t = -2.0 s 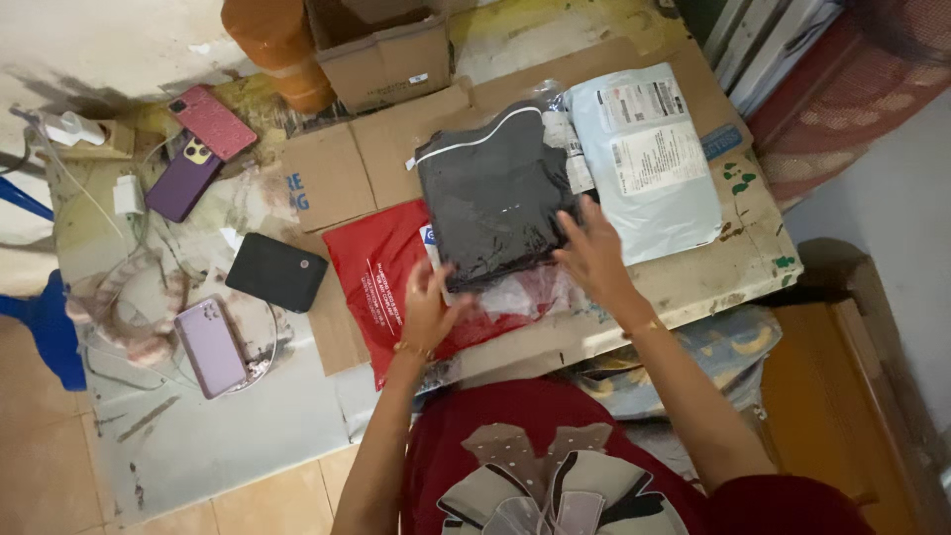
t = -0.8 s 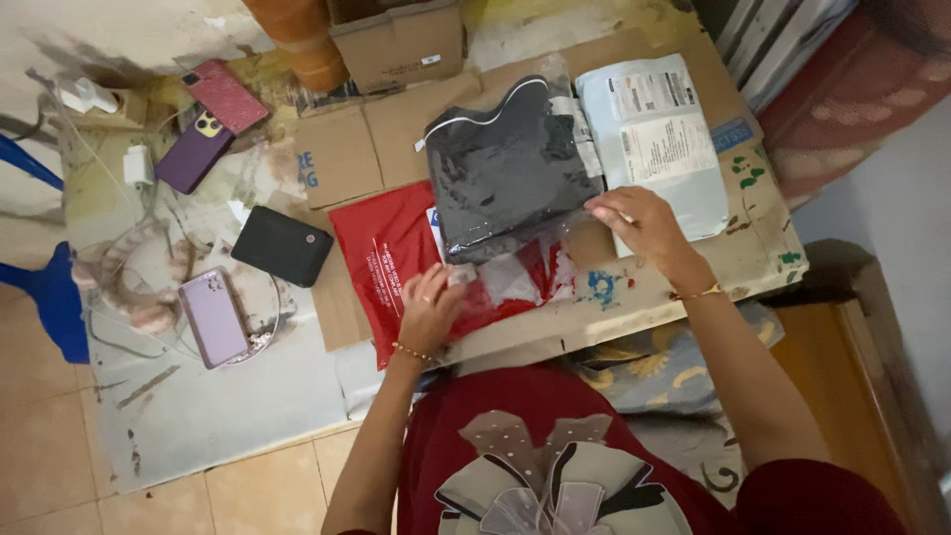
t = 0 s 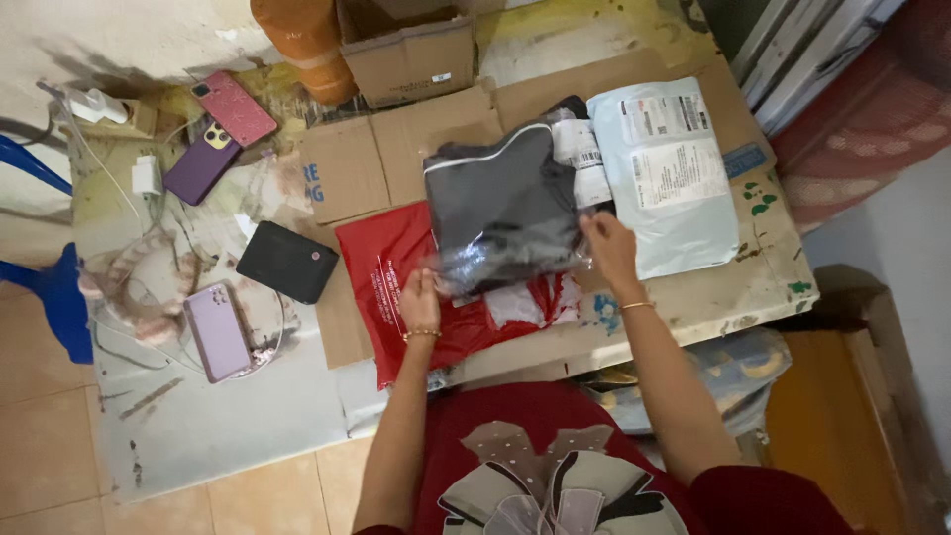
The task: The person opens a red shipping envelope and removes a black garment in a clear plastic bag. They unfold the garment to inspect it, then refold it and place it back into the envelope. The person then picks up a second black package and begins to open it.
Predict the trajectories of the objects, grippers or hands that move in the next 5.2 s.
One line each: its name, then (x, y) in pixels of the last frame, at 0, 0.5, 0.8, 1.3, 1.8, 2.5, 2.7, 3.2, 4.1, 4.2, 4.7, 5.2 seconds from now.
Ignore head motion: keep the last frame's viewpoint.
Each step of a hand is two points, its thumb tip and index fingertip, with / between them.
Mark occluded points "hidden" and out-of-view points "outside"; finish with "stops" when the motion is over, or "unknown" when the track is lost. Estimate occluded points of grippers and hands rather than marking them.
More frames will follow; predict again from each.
black garment in clear plastic bag: (502, 205) (497, 204) (496, 209) (495, 210) (547, 180) (645, 230) (620, 249) (580, 288) (581, 314) (585, 311) (560, 289) (542, 292)
red shipping envelope: (404, 282) (404, 282) (404, 282) (404, 282) (433, 278) (430, 245) (422, 243) (440, 228) (656, 158) (668, 172) (586, 174) (560, 161)
left hand: (424, 268)/(433, 277) (461, 253)/(455, 230) (495, 241)/(468, 208) (444, 235)/(426, 211) (432, 268)/(397, 255) (504, 266)/(496, 249) (474, 247)/(474, 239) (537, 198)/(545, 181) (593, 298)/(632, 300) (597, 306)/(623, 302) (595, 341)/(615, 331) (625, 325)/(641, 321)
right hand: (583, 220)/(589, 232) (567, 228)/(568, 201) (528, 210)/(561, 175) (530, 198)/(596, 181) (587, 182)/(599, 160) (698, 227)/(719, 206) (682, 228)/(684, 205) (603, 263)/(605, 231) (621, 304)/(617, 309) (621, 309)/(620, 302) (584, 317)/(589, 313) (573, 313)/(602, 292)

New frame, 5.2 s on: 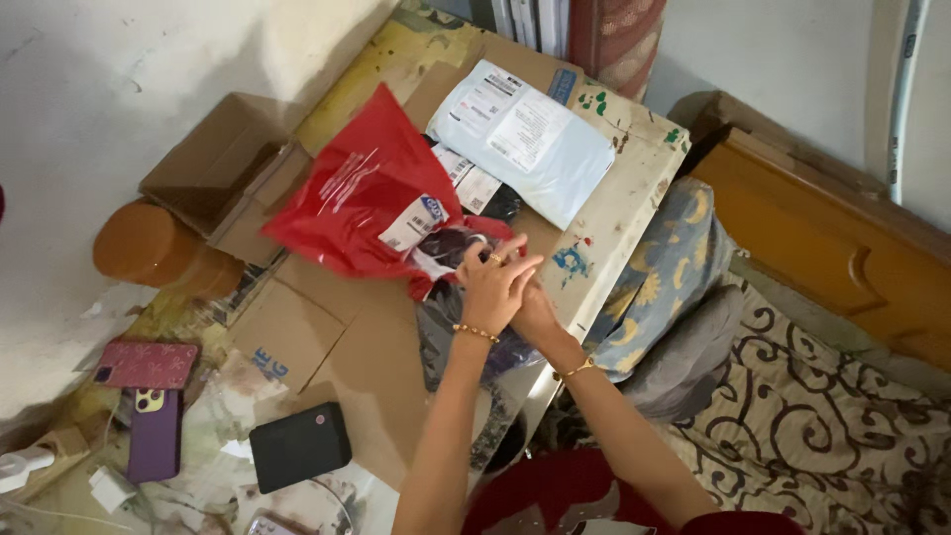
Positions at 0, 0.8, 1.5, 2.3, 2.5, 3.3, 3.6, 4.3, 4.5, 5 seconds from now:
black garment in clear plastic bag: (461, 297) (465, 310) (466, 314) (456, 317) (455, 305) (480, 241) (461, 191) (493, 197) (491, 194) (478, 182)
red shipping envelope: (374, 193) (369, 201) (363, 207) (378, 201) (382, 188) (402, 129) (382, 105) (434, 100) (434, 100) (424, 94)
left hand: (531, 270)/(539, 258) (488, 292)/(479, 264) (427, 315)/(403, 300) (420, 303)/(373, 280) (417, 284)/(396, 266) (450, 280)/(413, 279) (426, 230)/(395, 225) (492, 348)/(501, 302) (471, 312)/(475, 304) (416, 254)/(426, 262)
right hand: (496, 293)/(504, 260) (488, 297)/(479, 289) (498, 309)/(500, 280) (486, 291)/(483, 259) (488, 283)/(494, 249) (523, 191)/(521, 184) (526, 134)/(529, 116) (568, 287)/(556, 259) (578, 277)/(571, 260) (563, 203)/(561, 197)

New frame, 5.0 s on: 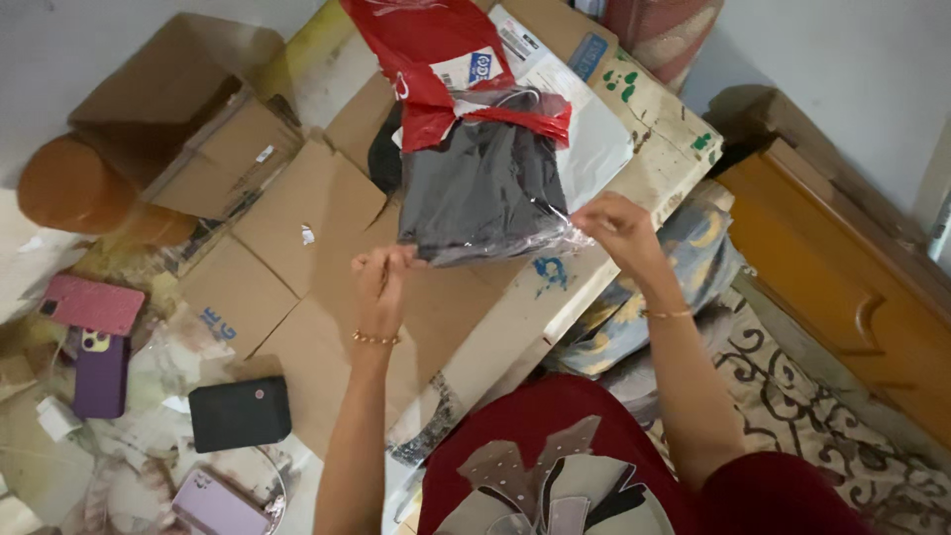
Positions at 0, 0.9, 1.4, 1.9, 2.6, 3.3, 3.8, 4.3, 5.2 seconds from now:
black garment in clear plastic bag: (483, 181) (474, 191) (482, 187) (441, 225) (384, 293) (405, 289) (403, 297) (374, 322) (391, 314)
red shipping envelope: (438, 59) (444, 52) (422, 50) (366, 100) (288, 188) (298, 191) (294, 192) (268, 219) (299, 192)
left hand: (400, 254)/(411, 262) (421, 213)/(381, 193) (419, 196)/(415, 195) (405, 260)/(376, 247) (419, 305)/(380, 279) (392, 322)/(355, 300) (384, 330)/(346, 309) (369, 263)/(363, 251) (347, 232)/(347, 216)
right hand: (575, 222)/(574, 214) (530, 187)/(561, 174) (542, 171)/(547, 167) (476, 255)/(512, 185) (416, 296)/(436, 226) (442, 271)/(457, 229) (442, 263)/(460, 231) (403, 293)/(412, 254) (420, 278)/(403, 240)

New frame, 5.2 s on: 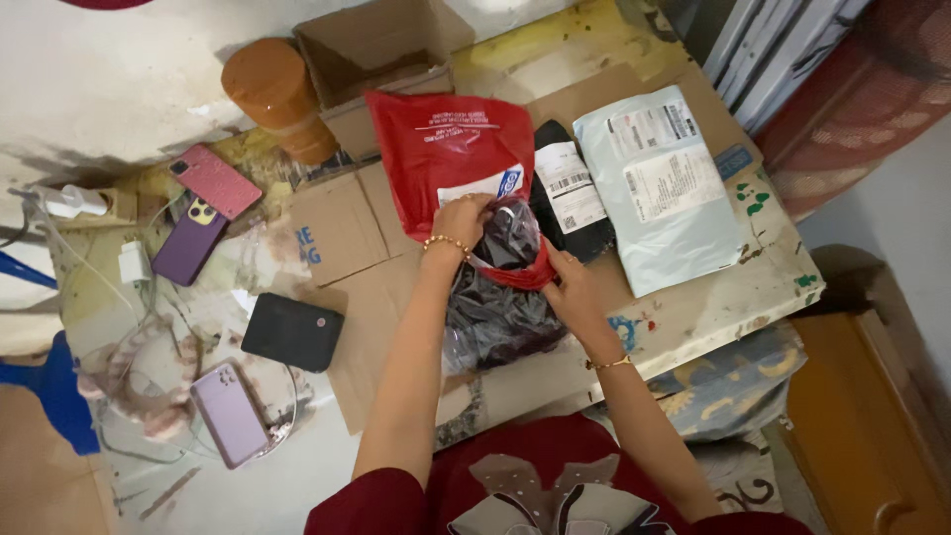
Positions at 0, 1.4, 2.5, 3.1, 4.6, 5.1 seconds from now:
black garment in clear plastic bag: (501, 294) (505, 298) (484, 288) (480, 280) (484, 272) (546, 209)
red shipping envelope: (458, 160) (466, 175) (469, 159) (485, 141) (508, 140) (504, 97)
left hand: (486, 210)/(492, 197) (445, 295)/(433, 263) (535, 272)/(523, 235) (531, 242)/(526, 212) (444, 241)/(423, 212) (471, 194)/(455, 162)
right hand: (540, 275)/(542, 236) (566, 259)/(575, 247) (558, 271)/(563, 265) (559, 236)/(571, 216) (459, 347)/(447, 300) (580, 248)/(596, 206)

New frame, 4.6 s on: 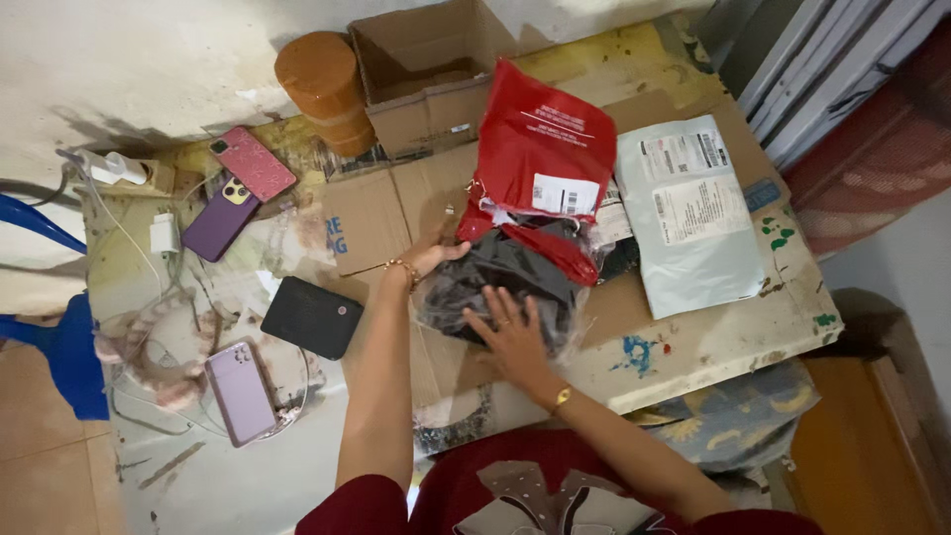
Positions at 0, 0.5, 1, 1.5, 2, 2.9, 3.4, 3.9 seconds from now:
black garment in clear plastic bag: (505, 282) (579, 225) (643, 217) (642, 230) (627, 228) (569, 258) (568, 234) (543, 258)
red shipping envelope: (542, 156) (549, 114) (509, 129) (533, 139) (481, 139) (437, 157) (455, 147) (458, 192)
left hand: (469, 248)/(451, 217) (507, 203)/(492, 171) (575, 242)/(557, 203) (531, 230)/(539, 211) (574, 194)/(539, 161) (544, 207)/(542, 193) (499, 266)/(491, 246) (463, 283)/(464, 276)
right hand: (474, 354)/(468, 305) (609, 266)/(629, 227) (647, 252)/(654, 219) (663, 253)/(670, 222) (638, 262)/(642, 235) (574, 256)/(595, 228) (573, 272)/(579, 234) (528, 320)/(500, 299)

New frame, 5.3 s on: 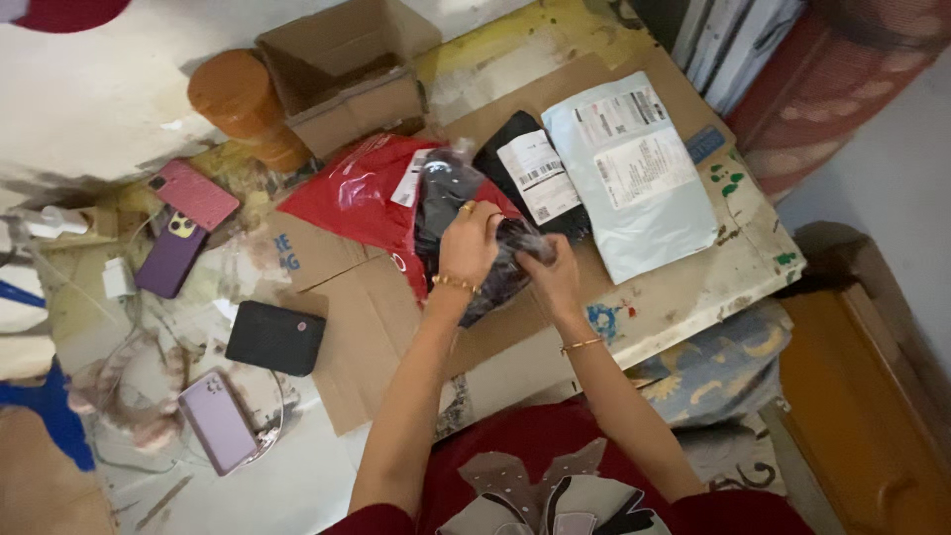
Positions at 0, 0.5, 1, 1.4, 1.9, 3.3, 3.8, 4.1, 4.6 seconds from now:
black garment in clear plastic bag: (475, 238) (440, 236) (456, 242) (455, 256) (465, 253) (451, 248) (446, 267) (429, 255) (428, 229)
red shipping envelope: (379, 193) (371, 194) (375, 184) (375, 184) (416, 186) (440, 197) (424, 212) (407, 197) (441, 262)
left hand: (496, 215)/(491, 216) (425, 217)/(426, 202) (439, 181)/(427, 173) (435, 187)/(437, 177) (414, 229)/(395, 219) (405, 232)/(379, 223) (395, 270)/(383, 259) (342, 251)/(343, 232) (307, 236)/(336, 229)
right hand: (522, 255)/(538, 246) (494, 244)/(504, 211) (478, 220)/(463, 186) (463, 232)/(447, 206) (513, 195)/(503, 184) (485, 283)/(513, 207) (503, 239)/(497, 194) (522, 177)/(504, 154) (545, 147)/(536, 116)

